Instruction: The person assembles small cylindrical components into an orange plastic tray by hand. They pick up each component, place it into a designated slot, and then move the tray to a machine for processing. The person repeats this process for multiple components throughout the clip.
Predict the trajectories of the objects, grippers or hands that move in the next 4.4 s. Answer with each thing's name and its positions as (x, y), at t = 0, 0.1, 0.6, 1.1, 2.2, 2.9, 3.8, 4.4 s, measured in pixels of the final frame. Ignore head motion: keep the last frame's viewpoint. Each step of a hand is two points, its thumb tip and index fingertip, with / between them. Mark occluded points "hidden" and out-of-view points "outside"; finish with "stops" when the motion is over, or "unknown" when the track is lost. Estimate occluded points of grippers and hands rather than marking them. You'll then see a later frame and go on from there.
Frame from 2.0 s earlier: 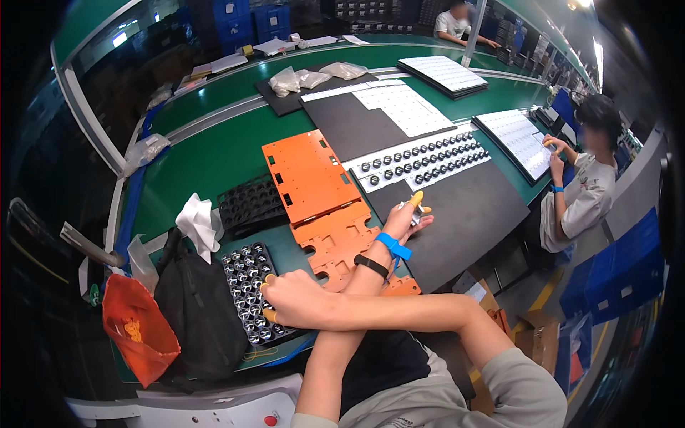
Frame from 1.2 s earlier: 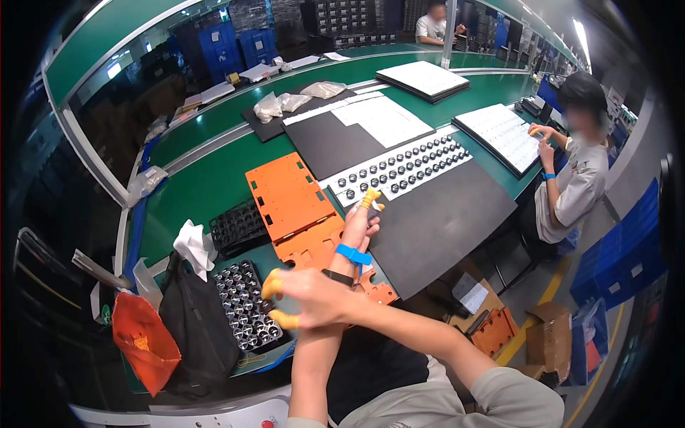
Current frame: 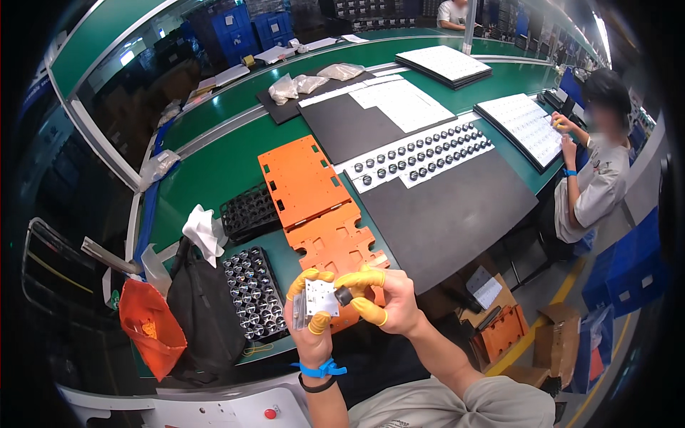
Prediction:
stack of small white circuit boards: (301, 310) (301, 314) (314, 316) (314, 315) (306, 312) (316, 320) (320, 315) (335, 305)
small white circuit board: (321, 297) (321, 300) (326, 298) (326, 300) (328, 293) (342, 290) (351, 313) (366, 205)
black cylindrical component: (342, 295) (339, 297) (334, 291) (329, 291) (331, 291) (345, 289) hidden hidden
left hand: (322, 315)/(309, 274) (329, 319)/(309, 275) (348, 307)/(318, 278) (345, 305)/(318, 280) (321, 300)/(317, 279) (331, 302)/(326, 289) (331, 306)/(344, 298) (349, 295)/(360, 293)
right hand: (349, 299)/(340, 281) (347, 301)/(336, 281) (342, 299)/(339, 283) (339, 298)/(336, 281) (334, 296)/(339, 263) (344, 299)/(337, 267) (361, 325)/(342, 305) (367, 204)/(379, 206)

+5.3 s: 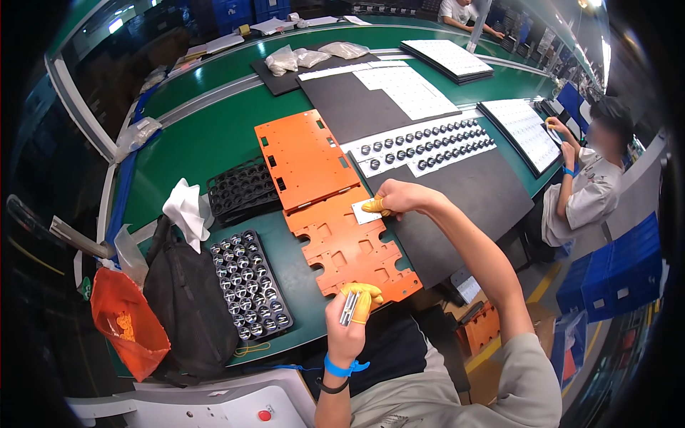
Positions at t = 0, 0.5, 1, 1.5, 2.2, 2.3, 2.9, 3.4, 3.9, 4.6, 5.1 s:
stack of small white circuit boards: (349, 308) (347, 309) (347, 312) (335, 307) (338, 311) (339, 311) (339, 312) (331, 305) (304, 345) (314, 331) (330, 328)
small white circuit board: (366, 211) (365, 210) (367, 205) (363, 276) (376, 202) (370, 208) (364, 213) stops
small white circuit board: hidden hidden hidden hidden hidden hidden hidden hidden hidden (301, 309) (317, 311)
black cylindrical component: hidden hidden hidden hidden hidden hidden hidden hidden hidden (315, 249) (326, 304)
left hand: (364, 297)/(373, 294) (364, 298)/(373, 295) (364, 300)/(373, 294) (347, 296)/(358, 279) (352, 297)/(356, 272) (352, 297)/(354, 271) (355, 297)/(358, 274) (338, 298)/(346, 290) (318, 356)/(307, 325) (270, 309)/(313, 275) (287, 303)/(321, 281)
right hand: (367, 207)/(381, 214) (364, 206)/(381, 215) (365, 204)/(381, 209) (384, 272)/(372, 257) (375, 202)/(388, 199) (370, 207)/(386, 204) (362, 211)/(384, 216) (371, 212)/(373, 212) (263, 290)/(272, 272) (318, 261)/(324, 244) (340, 312)/(328, 290)

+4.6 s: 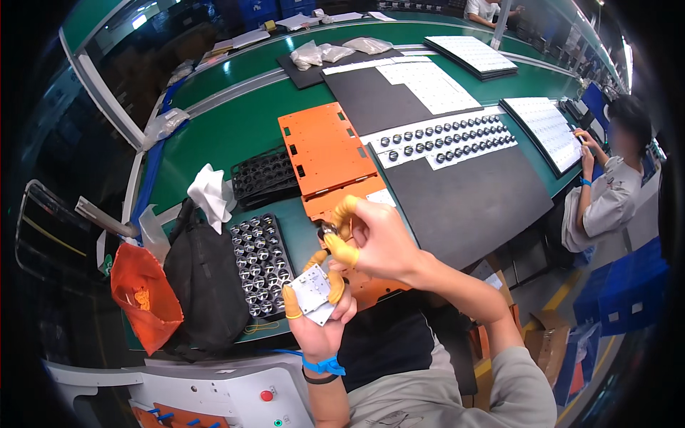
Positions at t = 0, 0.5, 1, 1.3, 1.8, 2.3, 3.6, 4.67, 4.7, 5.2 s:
stack of small white circuit boards: (320, 310) (335, 309) (338, 311) (335, 309) (338, 307) (336, 301) (349, 310) (366, 315) (366, 315) (368, 304)
small white circuit board: (309, 288) (325, 291) (331, 294) (328, 293) (330, 292) (336, 290) (347, 281) (364, 291) stops
black cylindrical component: (327, 231) (333, 285) (340, 289) (337, 289) (337, 286) (343, 281) (354, 275) (372, 285) stops
left hand: (280, 285)/(325, 256) (297, 281)/(331, 262) (308, 278)/(342, 256) (304, 277)/(339, 256) (307, 278)/(344, 258) (311, 278)/(343, 258) (330, 284)/(359, 277) (343, 296)/(370, 278) (345, 298)/(368, 279) (383, 299)/(361, 272)
right hand: (329, 242)/(337, 227) (347, 294)/(337, 271) (361, 293)/(340, 275) (360, 300)/(341, 279) (357, 295)/(342, 274) (348, 304)/(339, 271) (363, 286)/(351, 264) (385, 286)/(370, 271) (386, 286)/(370, 272) (384, 291)/(374, 275)

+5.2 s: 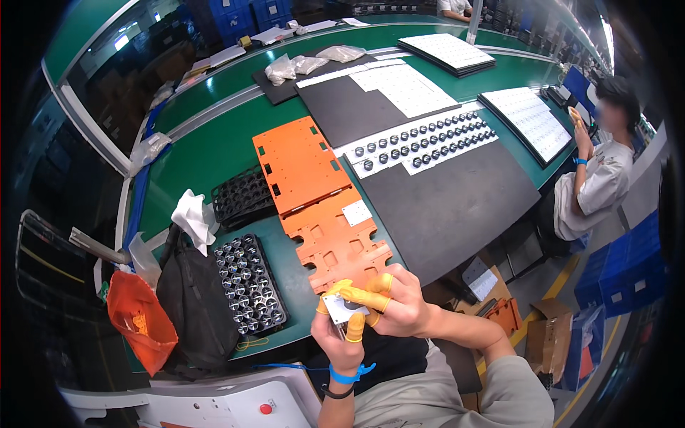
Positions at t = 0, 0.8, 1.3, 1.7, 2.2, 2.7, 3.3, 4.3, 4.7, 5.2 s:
stack of small white circuit boards: (349, 317) (349, 299) (353, 299) (342, 294) (352, 287) (348, 282) (341, 281) stops
small white circuit board: (341, 308) (382, 235) (374, 238) stops
left hand: (360, 312)/(340, 286) (358, 291)/(371, 275) (356, 290)/(372, 276) (348, 300)/(354, 273) (360, 295)/(359, 272) (359, 292)/(356, 271) (355, 288)/(352, 265) (359, 284)/(363, 262) (361, 287)/(365, 265) (359, 283)/(363, 254)
right hand: (364, 304)/(349, 290) (384, 236)/(390, 228) (373, 237)/(396, 242) (372, 237)/(393, 239) (368, 239)/(392, 243) (370, 239)/(391, 243) (372, 241)/(391, 246) (373, 240)/(391, 246) (374, 241)/(394, 247) (375, 238)/(394, 239)

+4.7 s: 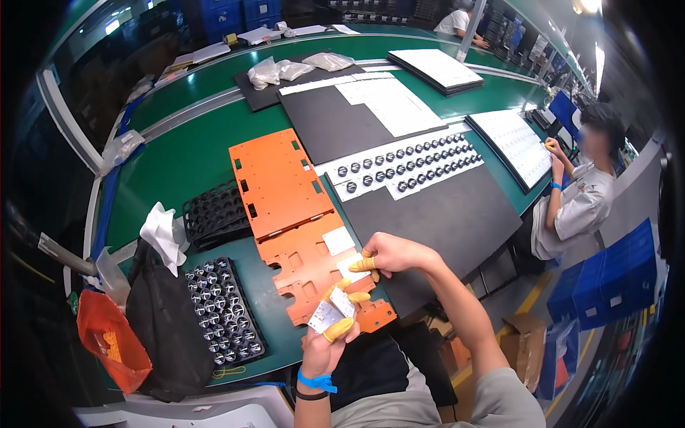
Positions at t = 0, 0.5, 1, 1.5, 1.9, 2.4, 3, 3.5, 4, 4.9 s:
stack of small white circuit boards: (324, 318) (321, 318) (316, 313) (322, 319) hidden hidden hidden (306, 322) (305, 348) (307, 356)
small white circuit board: (341, 302) (340, 299) (330, 292) (316, 294) (320, 284) (316, 289) (312, 296) (309, 302) (314, 321) (310, 333)
black cylindrical component: hidden hidden hidden hidden hidden hidden (261, 308) (313, 292) (328, 323) (320, 330)
left hand: (343, 320)/(346, 296) (341, 316)/(344, 283) (327, 305)/(328, 273) (308, 298)/(323, 296) (304, 297)/(328, 274) (295, 299)/(319, 279) (295, 303)/(313, 285) (318, 309)/(325, 294) (329, 341)/(302, 301) (331, 345)/(296, 310)
right hand: (354, 268)/(374, 274) (355, 265)/(374, 266) (359, 264)/(377, 259) (279, 272)/(297, 259) (238, 294)/(239, 285) (234, 299)/(239, 290) (267, 322)/(273, 297) (324, 305)/(320, 283) (341, 328)/(330, 309) (330, 338)/(326, 318)

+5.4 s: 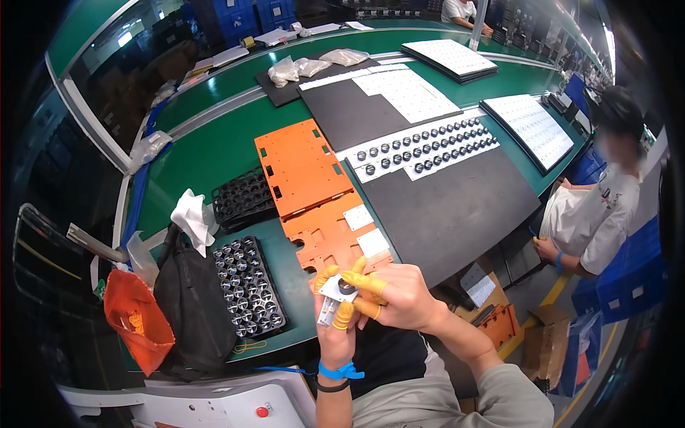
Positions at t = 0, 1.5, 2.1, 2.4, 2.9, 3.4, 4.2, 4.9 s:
stack of small white circuit boards: (327, 312) (318, 299) (318, 298) (321, 296) (329, 289) (295, 310) (293, 323) (321, 339)
small white circuit board: (337, 289) (392, 274) (393, 274) (392, 274) (391, 270) stops
small white circuit board: hidden hidden hidden hidden hidden (293, 307) (293, 321) (323, 316)
left hand: (345, 301)/(336, 267) (317, 283)/(335, 284) (319, 282)/(333, 289) (329, 286)/(336, 289) (348, 297)/(333, 277) (301, 309)/(292, 283) (287, 329)/(280, 300) (339, 334)/(310, 290)
right hand: (359, 297)/(349, 276) (393, 271)/(405, 278) (395, 271)/(412, 274) (395, 272)/(410, 274) (399, 264)/(413, 259) (260, 261)/(262, 251) (249, 262)/(256, 252) (349, 321)/(334, 297)

